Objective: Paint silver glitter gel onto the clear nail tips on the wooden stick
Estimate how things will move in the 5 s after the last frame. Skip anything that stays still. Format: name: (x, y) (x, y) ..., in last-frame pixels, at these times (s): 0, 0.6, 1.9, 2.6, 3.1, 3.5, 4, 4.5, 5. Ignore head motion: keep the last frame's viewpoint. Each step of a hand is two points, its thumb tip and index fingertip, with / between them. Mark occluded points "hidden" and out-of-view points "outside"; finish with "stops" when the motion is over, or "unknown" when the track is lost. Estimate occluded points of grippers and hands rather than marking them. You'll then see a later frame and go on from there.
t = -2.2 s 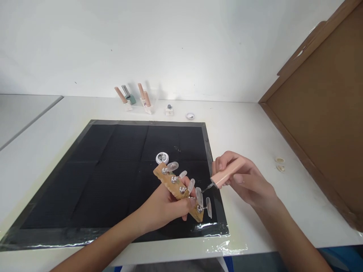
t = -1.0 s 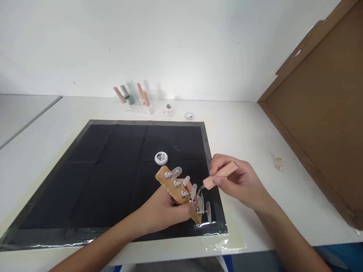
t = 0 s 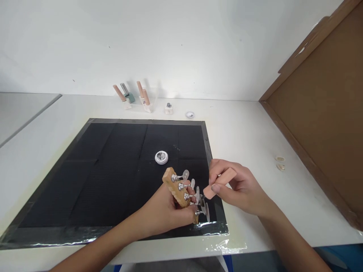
peach-handled nail polish brush: (219, 184) (218, 180) (222, 187) (219, 173) (229, 179) (231, 181) (229, 187) (232, 170) (229, 180)
left hand: (195, 211)/(189, 205) (197, 215)/(189, 205) (194, 213)/(189, 205) (195, 211)/(188, 204) (194, 213)/(192, 209) (201, 212)/(197, 208) (205, 212)/(198, 208) (198, 200)/(194, 201) (200, 203)/(187, 200)
right hand: (208, 186)/(218, 197) (209, 177)/(218, 191) (211, 186)/(214, 191) (212, 169)/(213, 178) (221, 178)/(220, 183) (224, 179)/(222, 185) (221, 185)/(222, 191) (233, 168)/(226, 169) (234, 186)/(226, 182)

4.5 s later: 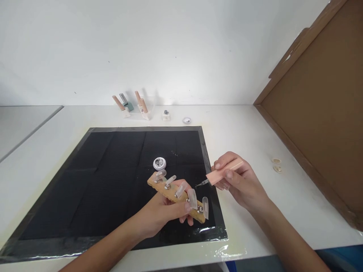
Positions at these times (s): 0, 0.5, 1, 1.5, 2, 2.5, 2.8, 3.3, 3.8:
peach-handled nail polish brush: (222, 173) (220, 183) (213, 191) (213, 191) (226, 181) (218, 192) (216, 185) (216, 190) (216, 188)
left hand: (193, 204)/(190, 205) (194, 206)/(183, 204) (190, 214)/(185, 208) (189, 213)/(185, 211) (194, 203)/(188, 205) (196, 209)/(189, 206) (197, 211)/(189, 208) (198, 214)/(189, 210) (198, 215)/(189, 211)
right hand: (223, 171)/(218, 173) (224, 188)/(218, 184) (210, 198)/(209, 194) (210, 199)/(210, 199) (223, 188)/(221, 184) (211, 196)/(210, 200) (208, 187)/(208, 190) (208, 193)/(207, 193) (211, 191)/(208, 191)

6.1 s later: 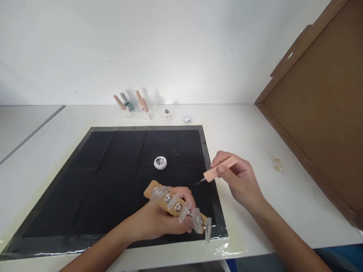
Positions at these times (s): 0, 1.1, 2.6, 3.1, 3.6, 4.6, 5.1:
wooden stick with clear nail tips: (177, 207) (117, 156) (126, 175) (134, 192) (130, 193) (134, 199) (134, 202)
peach-handled nail polish brush: (218, 170) (166, 158) (168, 161) (166, 180) (165, 184) (166, 179) (167, 182)
left hand: (196, 222)/(190, 219) (134, 153)/(130, 159) (144, 177)/(141, 180) (151, 203)/(147, 201) (142, 206)/(143, 202) (145, 214)/(144, 209) (146, 223)/(144, 210)
right hand: (214, 166)/(214, 176) (165, 161)/(160, 159) (163, 167)/(163, 162) (155, 184)/(160, 183) (157, 188)/(159, 187) (157, 180)/(163, 182) (156, 181)/(163, 184)

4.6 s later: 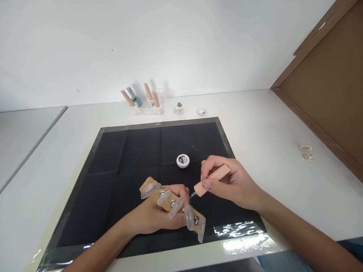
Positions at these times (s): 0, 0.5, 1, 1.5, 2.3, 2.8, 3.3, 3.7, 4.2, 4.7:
wooden stick with clear nail tips: (172, 205) (172, 207) (172, 202) (174, 204) (173, 200) (170, 196) (168, 195) (167, 195) (168, 197) (169, 198)
peach-handled nail polish brush: (210, 181) (214, 185) (209, 193) (210, 182) (210, 191) (209, 183) (210, 180) (211, 184) stops
left hand: (191, 221)/(185, 214) (191, 229)/(185, 215) (188, 223)/(180, 212) (188, 225)/(182, 213) (188, 218)/(182, 208) (188, 211)/(180, 203) (191, 205)/(181, 202) (188, 202)/(181, 204) (189, 205)/(180, 204) (191, 209)/(180, 208)
right hand: (200, 184)/(207, 186) (202, 186)/(208, 188) (198, 200)/(204, 199) (197, 186)/(204, 189) (198, 199)/(203, 199) (197, 188)/(201, 189) (197, 183)/(203, 185) (199, 189)/(204, 190) (198, 191)/(202, 191) (201, 188)/(205, 188)

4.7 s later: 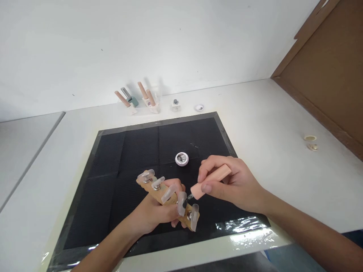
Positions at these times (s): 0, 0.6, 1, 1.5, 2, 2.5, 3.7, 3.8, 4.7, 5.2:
wooden stick with clear nail tips: (166, 199) (168, 199) (167, 201) (167, 200) (161, 189) (154, 170) (158, 170) (158, 170) (155, 169) (157, 179)
peach-handled nail polish brush: (209, 183) (212, 162) (215, 159) (203, 153) (193, 156) (192, 162) (192, 155) (192, 155) (200, 150) (207, 156)
left hand: (189, 209)/(178, 208) (190, 206)/(184, 205) (190, 213)/(183, 210) (189, 213)/(184, 208) (184, 201)/(177, 192) (174, 174)/(173, 155) (177, 178)/(177, 157) (177, 177)/(177, 157) (174, 177)/(174, 159) (178, 195)/(168, 180)
right hand: (197, 187)/(201, 187) (201, 159)/(207, 167) (203, 154)/(209, 162) (195, 153)/(197, 156) (187, 157)/(186, 157) (189, 162)/(188, 165) (195, 158)/(186, 159) (196, 158)/(187, 160) (202, 152)/(200, 154) (204, 164)/(206, 149)

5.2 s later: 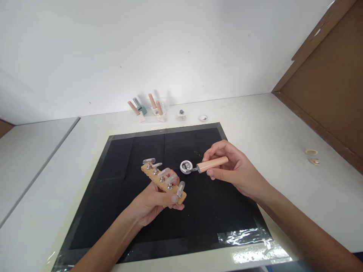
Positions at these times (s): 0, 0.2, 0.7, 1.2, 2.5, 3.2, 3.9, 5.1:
wooden stick with clear nail tips: (163, 184) (163, 186) (160, 190) (160, 190) (162, 192) (164, 191) (152, 179) (163, 176)
peach-handled nail polish brush: (210, 165) (208, 172) (208, 189) (210, 189) (202, 181) (204, 183) (200, 161) (195, 160)
left hand: (182, 199)/(173, 185) (186, 206)/(173, 189) (189, 206)/(184, 202) (187, 207)/(182, 204) (191, 204)/(186, 204) (191, 207)/(186, 206) (180, 191)/(178, 183) (184, 188)/(187, 170)
right hand: (207, 171)/(210, 158) (207, 181)/(212, 177) (203, 197)/(210, 199) (204, 196)/(212, 196) (195, 182)/(204, 184) (196, 182)/(206, 193) (200, 163)/(198, 160) (196, 166)/(188, 160)

